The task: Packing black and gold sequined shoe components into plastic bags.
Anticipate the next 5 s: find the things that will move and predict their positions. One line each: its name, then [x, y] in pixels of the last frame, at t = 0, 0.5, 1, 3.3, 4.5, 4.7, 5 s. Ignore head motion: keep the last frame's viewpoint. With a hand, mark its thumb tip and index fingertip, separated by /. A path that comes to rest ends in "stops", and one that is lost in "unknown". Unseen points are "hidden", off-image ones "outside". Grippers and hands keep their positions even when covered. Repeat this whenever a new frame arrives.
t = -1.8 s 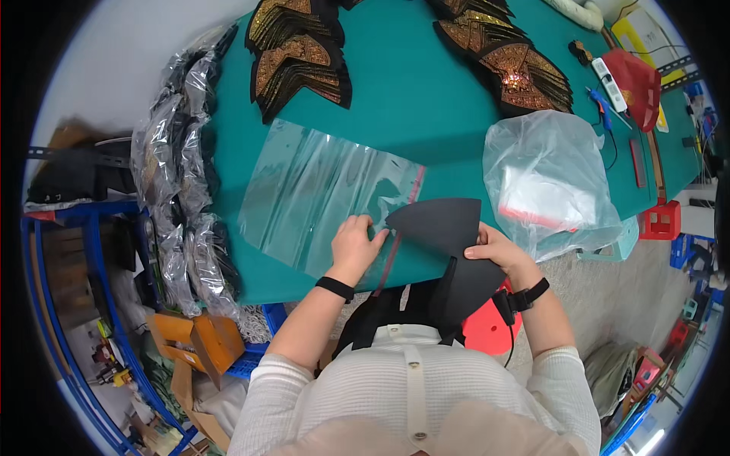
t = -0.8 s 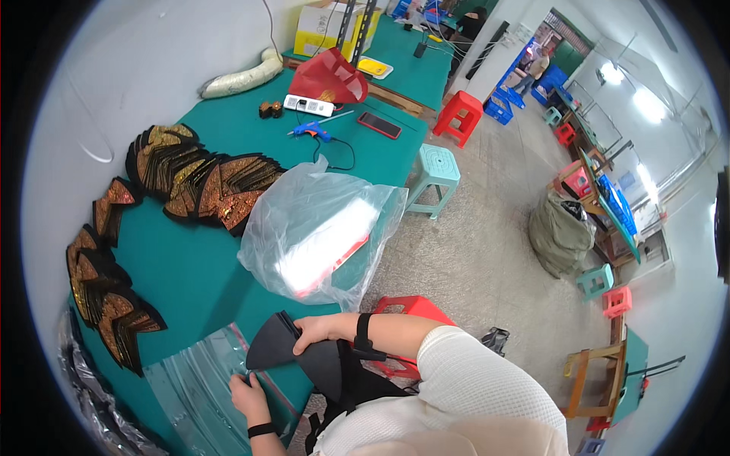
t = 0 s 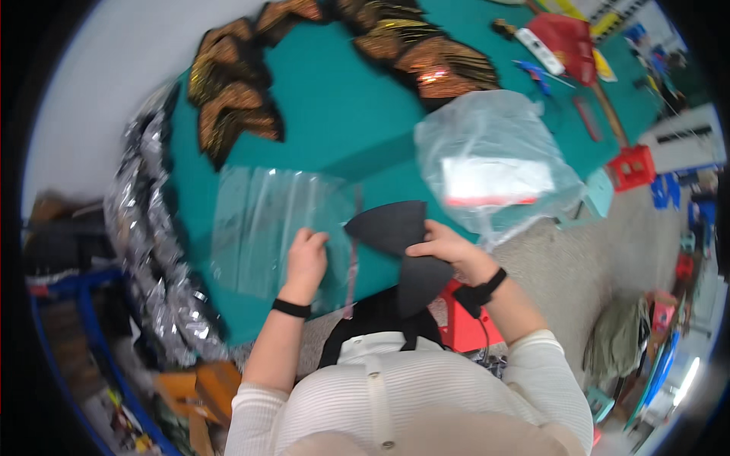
clear plastic bag with red seal strip: [283, 234] [280, 239] [276, 240] [281, 215] [267, 248] [272, 249] [254, 252]
stack of black-backed shoe components: [408, 249] [381, 262] [369, 266] [335, 261] [268, 285] [260, 278] [245, 280]
left hand: [317, 245]/[324, 236] [319, 245]/[319, 235] [313, 244]/[304, 221] [272, 285]/[263, 281] [311, 303]/[306, 301] [336, 312]/[332, 309] [317, 319]/[314, 317]
right hand: [410, 252]/[408, 234] [419, 256]/[401, 227] [395, 257]/[383, 235] [312, 243]/[314, 237] [325, 235]/[332, 227] [309, 234]/[316, 224] [295, 251]/[303, 241]

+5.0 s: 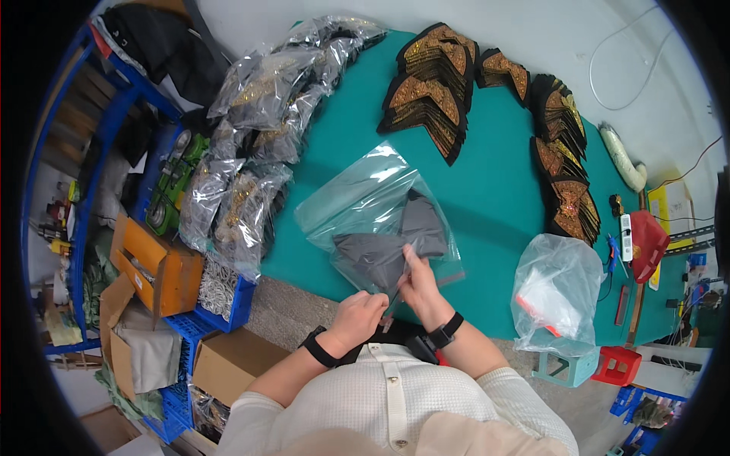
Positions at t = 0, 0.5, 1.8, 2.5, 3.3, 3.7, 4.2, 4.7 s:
stack of black-backed shoe components: [397, 242] [374, 226] [376, 196] [360, 182] [362, 190] stops
left hand: [387, 311]/[386, 308] [420, 284]/[417, 270] [368, 284]/[373, 294] [345, 265]/[350, 275] [320, 276]/[324, 275] outside [406, 369]/[440, 401] [444, 180]/[464, 183]
right hand: [404, 246]/[408, 243] [372, 237]/[390, 229] [387, 195]/[394, 206] [368, 188]/[374, 200] [467, 303]/[467, 288] [486, 288]/[485, 279] [485, 241]/[481, 235] [484, 149]/[479, 155]

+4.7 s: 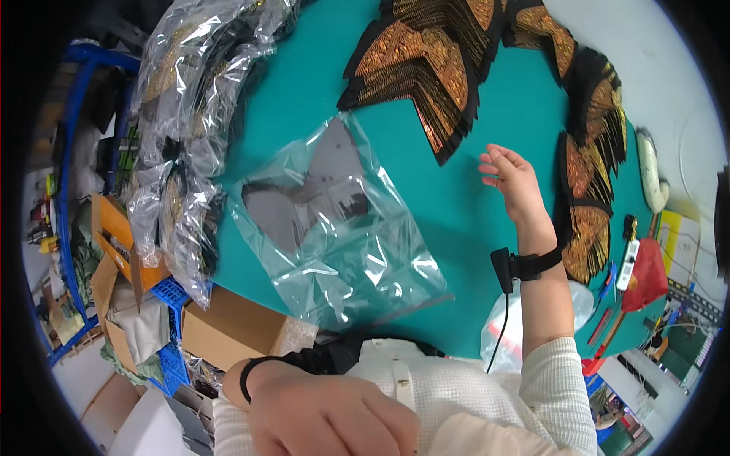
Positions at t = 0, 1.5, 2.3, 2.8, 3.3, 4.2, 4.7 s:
left hand: outside [358, 254]/[369, 233] [355, 253]/[359, 225] [366, 255]/[369, 225] [376, 265]/[378, 240] [361, 266]/[363, 238] [347, 252]/[344, 229]
right hand: [491, 150]/[484, 150] [465, 87]/[471, 87] [465, 88]/[472, 84] unknown

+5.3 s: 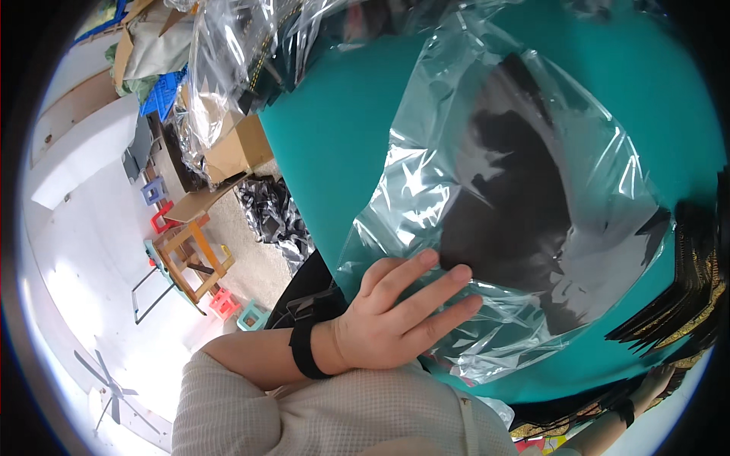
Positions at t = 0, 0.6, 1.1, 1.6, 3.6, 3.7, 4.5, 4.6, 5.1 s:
stack of black and gold sequined shoe components: hidden hidden hidden [700, 331] [670, 331] [670, 330] [671, 324] [670, 324] [664, 316]
left hand: [437, 311]/[471, 305] [430, 306]/[459, 293] [420, 295]/[444, 262] [408, 286]/[412, 234] [367, 237]/[390, 194] [369, 242]/[390, 195] [360, 247]/[380, 211] [364, 250]/[383, 207] [367, 252]/[386, 216]
right hand: [674, 366]/[669, 361] [673, 357]/[672, 352] [672, 353]/[668, 348] [678, 337]/[671, 332] [671, 349]/[671, 343] [671, 349]/[670, 344] [672, 341]/[674, 324] [673, 340]/[672, 332] [668, 330]/[661, 327]

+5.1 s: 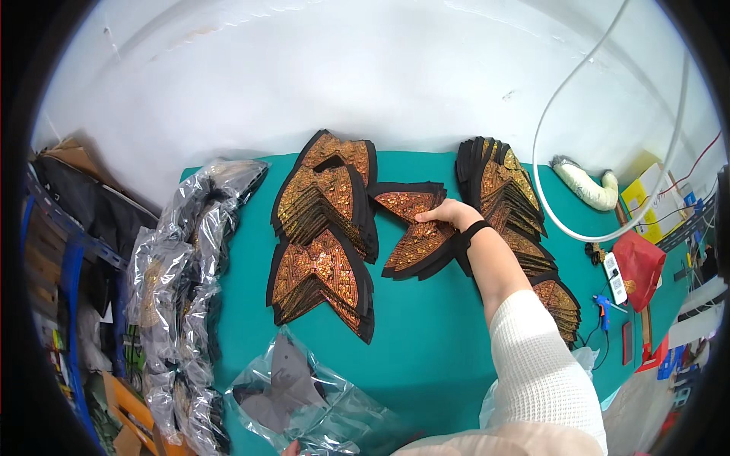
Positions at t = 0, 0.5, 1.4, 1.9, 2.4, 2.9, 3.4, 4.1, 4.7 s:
stack of black and gold sequined shoe components: [417, 226] [431, 279] [430, 294] [438, 322] outside outside outside outside outside
left hand: outside/[296, 444] outside/[294, 446] outside/[280, 447] outside/[292, 445] outside/[327, 455] outside outside outside outside
right hand: [419, 221]/[437, 214] [438, 271]/[446, 275] [431, 292]/[465, 288] [434, 328]/[478, 302] outside outside outside outside outside

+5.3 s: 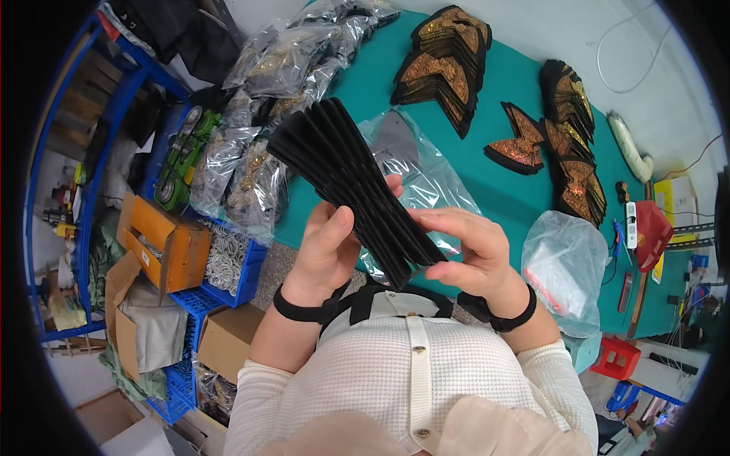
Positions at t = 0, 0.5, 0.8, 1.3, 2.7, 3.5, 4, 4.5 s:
stack of black and gold sequined shoe components: [356, 192] [356, 193] [353, 196] [347, 199] [409, 165] [402, 166] [412, 159] [449, 169]
black and gold sequined shoe component: [520, 144] [520, 144] [520, 144] [520, 144] [520, 144] [519, 138] [523, 113] [476, 136]
left hand: [340, 207]/[375, 165] [335, 203]/[374, 168] [331, 204]/[369, 169] [325, 205]/[372, 173] [388, 147]/[415, 143] [389, 153]/[402, 146] [400, 151]/[414, 145] [453, 183]/[458, 158]
right hand: [425, 281]/[419, 218] [436, 248]/[427, 237] [408, 281]/[421, 244] [419, 274]/[411, 247] [523, 146]/[524, 147] [506, 144]/[522, 144] [515, 128]/[528, 125] [492, 183]/[503, 163]

